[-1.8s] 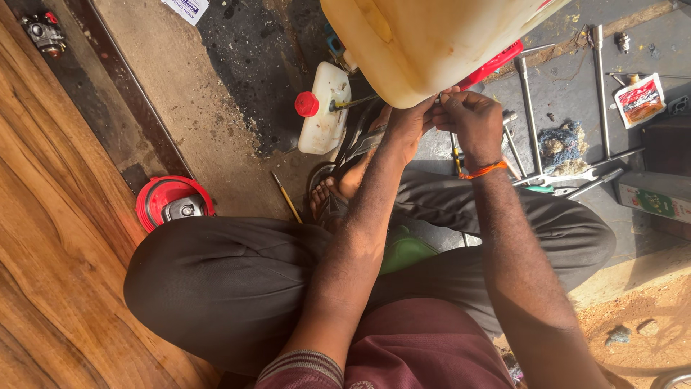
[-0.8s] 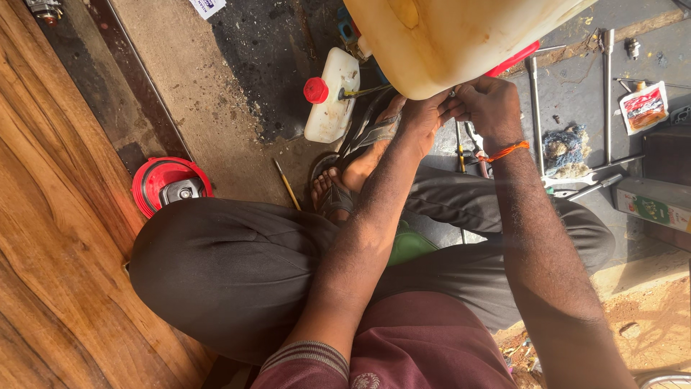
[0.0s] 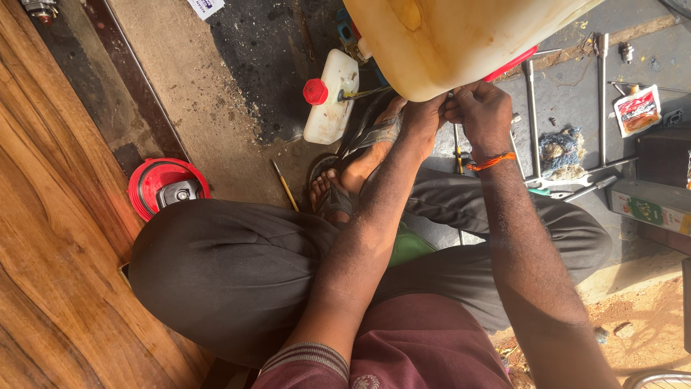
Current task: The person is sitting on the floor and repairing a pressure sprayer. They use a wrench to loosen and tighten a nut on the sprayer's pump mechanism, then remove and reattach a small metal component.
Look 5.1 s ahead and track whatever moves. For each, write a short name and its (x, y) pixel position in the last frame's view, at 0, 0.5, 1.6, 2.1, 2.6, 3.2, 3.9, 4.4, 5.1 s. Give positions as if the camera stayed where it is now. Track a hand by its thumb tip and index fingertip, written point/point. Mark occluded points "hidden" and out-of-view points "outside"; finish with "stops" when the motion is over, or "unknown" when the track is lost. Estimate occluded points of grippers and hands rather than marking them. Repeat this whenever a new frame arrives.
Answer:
left hand: (449, 77)/(452, 80) (453, 75)/(462, 78) (456, 80)/(457, 78) (464, 78)/(462, 80) (465, 78)/(467, 78) (462, 79)/(459, 75) (448, 78)/(450, 78) (445, 76)/(454, 78) (452, 72)/(457, 74)
right hand: (458, 84)/(454, 94) (457, 94)/(456, 91) (457, 96)/(462, 92) (465, 90)/(474, 89) (469, 94)/(474, 84) (467, 92)/(474, 83) (461, 101)/(462, 90) (453, 158)/(467, 140) (498, 118)/(481, 116)

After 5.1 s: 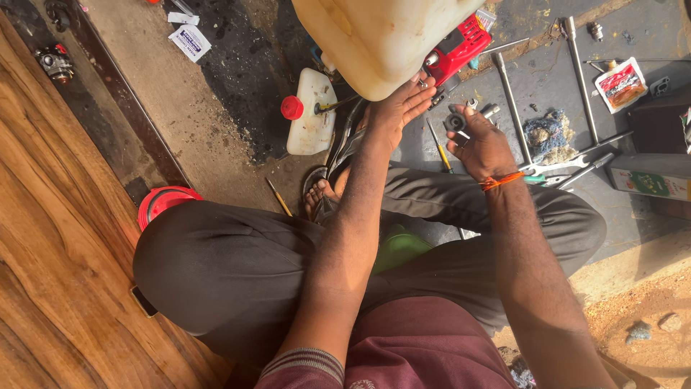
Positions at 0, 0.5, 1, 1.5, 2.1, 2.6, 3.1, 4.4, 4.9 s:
pink-handled pliers: (454, 138) (454, 138) (454, 138) (454, 138) (430, 156) (373, 150) (399, 109) (402, 103) (402, 103)
dark flange fitting with screws: (456, 123) (443, 100) (442, 96) (482, 132) (465, 137) (433, 95) (443, 92) (436, 93) (431, 93)
left hand: (416, 72)/(423, 74) (425, 69)/(432, 75) (426, 74)/(433, 73) (410, 81)/(425, 89) (449, 169)/(433, 119) (391, 149)/(385, 152) (407, 122)/(392, 111) (407, 120)/(396, 114) (400, 119)/(394, 116)
right hand: (470, 110)/(454, 111) (439, 110)/(449, 98) (438, 105)/(447, 92) (455, 133)/(476, 121) (442, 141)/(452, 134) (417, 102)/(426, 80) (428, 86)/(434, 81) (425, 88)/(430, 81) (420, 91)/(426, 84)

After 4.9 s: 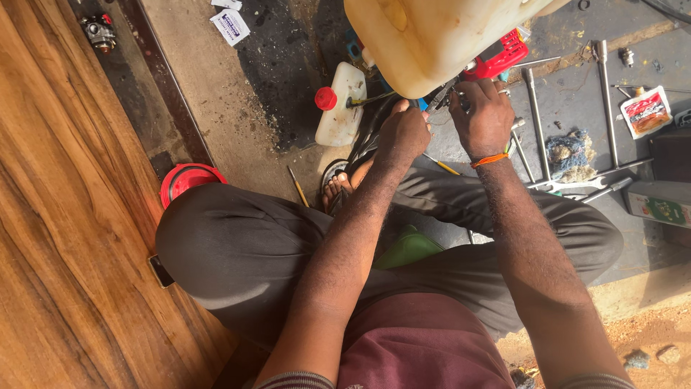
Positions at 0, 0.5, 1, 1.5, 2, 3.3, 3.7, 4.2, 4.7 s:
left hand: (428, 123)/(421, 119) (429, 118)/(420, 119) (440, 118)/(428, 120) (443, 120)/(428, 126) (445, 120)/(432, 131) (445, 123)/(433, 128) (441, 122)/(434, 127) (444, 121)/(428, 122) (441, 117)/(427, 120)
right hand: (453, 97)/(460, 91) (452, 98)/(457, 91) (455, 100)/(463, 94) (467, 108)/(473, 92) (459, 104)/(467, 92) (454, 102)/(464, 97) (454, 100)/(460, 95) (453, 99)/(464, 88) (462, 97)/(471, 89)

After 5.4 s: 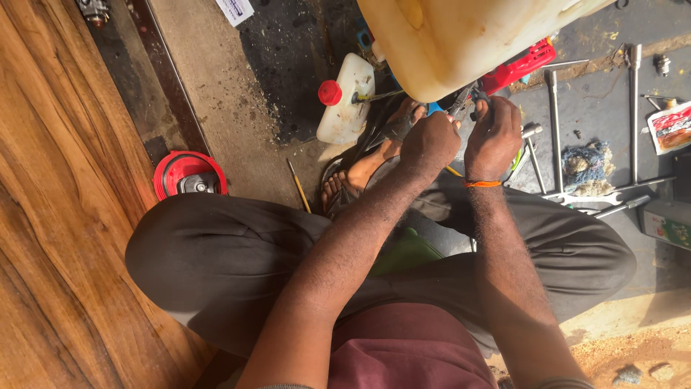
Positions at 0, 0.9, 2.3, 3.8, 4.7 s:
left hand: (457, 125)/(446, 128) (454, 127)/(447, 124) (453, 123)/(441, 120) (455, 126)/(440, 125) (453, 120)/(435, 110)

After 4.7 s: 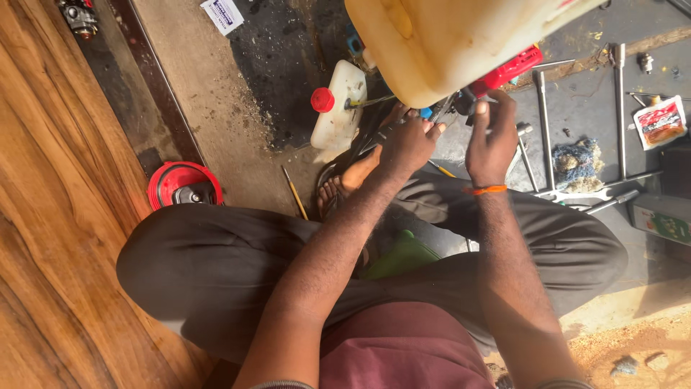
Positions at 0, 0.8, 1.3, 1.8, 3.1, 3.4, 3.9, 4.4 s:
pink-handled pliers: (438, 113) (497, 167) (497, 145) stops
dark flange fitting with screws: (466, 103) (442, 99) (428, 97) (430, 100) hidden hidden hidden hidden
small carburetor with fuel hose: (458, 99) (461, 80) (444, 89) (443, 92) hidden hidden (419, 83) (416, 85)
left hand: (444, 122)/(426, 113) (474, 90)/(457, 69) (419, 76)/(424, 80) (423, 83)/(425, 83) (429, 73)/(414, 71) (443, 90)/(431, 88) (429, 66)/(420, 64) (420, 94)/(405, 91)
right hand: (481, 104)/(489, 95) (513, 142)/(509, 144) (477, 150)/(513, 132) (482, 123)/(517, 106) outside outside (650, 0)/(625, 14) (475, 119)/(468, 115)

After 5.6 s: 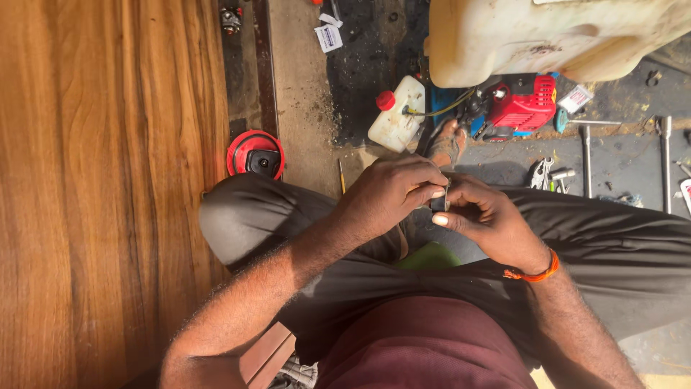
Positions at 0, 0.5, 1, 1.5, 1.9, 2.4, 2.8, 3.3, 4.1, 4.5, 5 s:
round metal-rimmed intake fitting: (441, 198) (452, 184) (463, 175) (472, 177) (481, 169) (476, 173) (486, 165) (500, 170) (484, 121) (469, 117) (466, 117)
small carburetor with fuel hose: (473, 106) (473, 106) (473, 106) (473, 106) (473, 106) (473, 106) (473, 106) (473, 106) (466, 112) (463, 113) (457, 119)
left hand: (439, 190)/(441, 179) (448, 179)/(450, 168) (456, 173)/(459, 161) (465, 176)/(462, 161) (469, 172)/(472, 160) (463, 170)/(460, 162) (481, 164)/(478, 150) (470, 133)/(463, 134) (464, 105)/(466, 106) (462, 108)/(465, 112) (460, 106)/(458, 111)
right hand: (439, 220)/(442, 209) (446, 205)/(447, 195) (456, 197)/(461, 188) (463, 198)/(466, 184) (468, 190)/(475, 178) (472, 193)/(474, 181) (480, 188)/(480, 179) (507, 184)/(501, 178) (488, 117)/(486, 121) (478, 113)/(476, 111) (480, 116)/(475, 114)

